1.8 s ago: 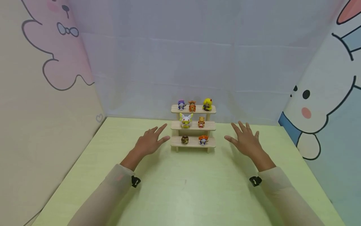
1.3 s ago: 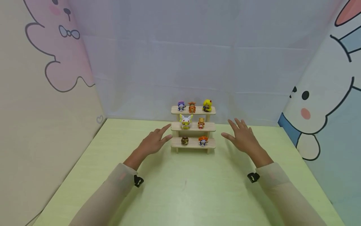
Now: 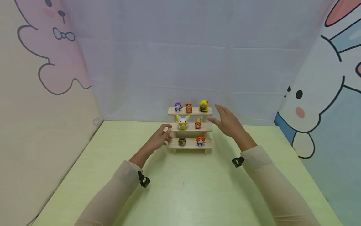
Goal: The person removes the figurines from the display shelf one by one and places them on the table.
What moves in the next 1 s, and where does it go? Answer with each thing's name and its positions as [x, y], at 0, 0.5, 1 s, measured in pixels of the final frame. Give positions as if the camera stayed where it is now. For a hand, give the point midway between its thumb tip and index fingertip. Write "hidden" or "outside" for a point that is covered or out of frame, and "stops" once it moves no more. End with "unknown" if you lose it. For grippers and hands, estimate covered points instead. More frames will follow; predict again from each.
right hand: [211, 111] [207, 106] [204, 103]

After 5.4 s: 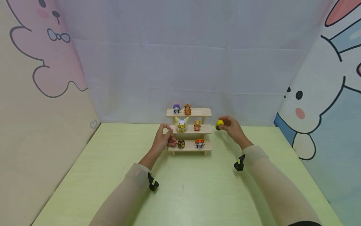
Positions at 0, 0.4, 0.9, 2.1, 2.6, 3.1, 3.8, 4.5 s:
yellow Pikachu figurine in dark outfit: [219, 125] [218, 128] [218, 130] stops
right hand: [218, 122] [216, 126] [216, 129] [217, 128] [217, 123] [217, 115] [213, 108] [203, 104]

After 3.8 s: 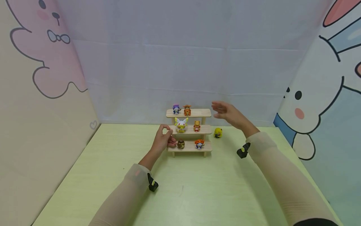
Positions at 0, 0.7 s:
right hand: [212, 109] [203, 105]

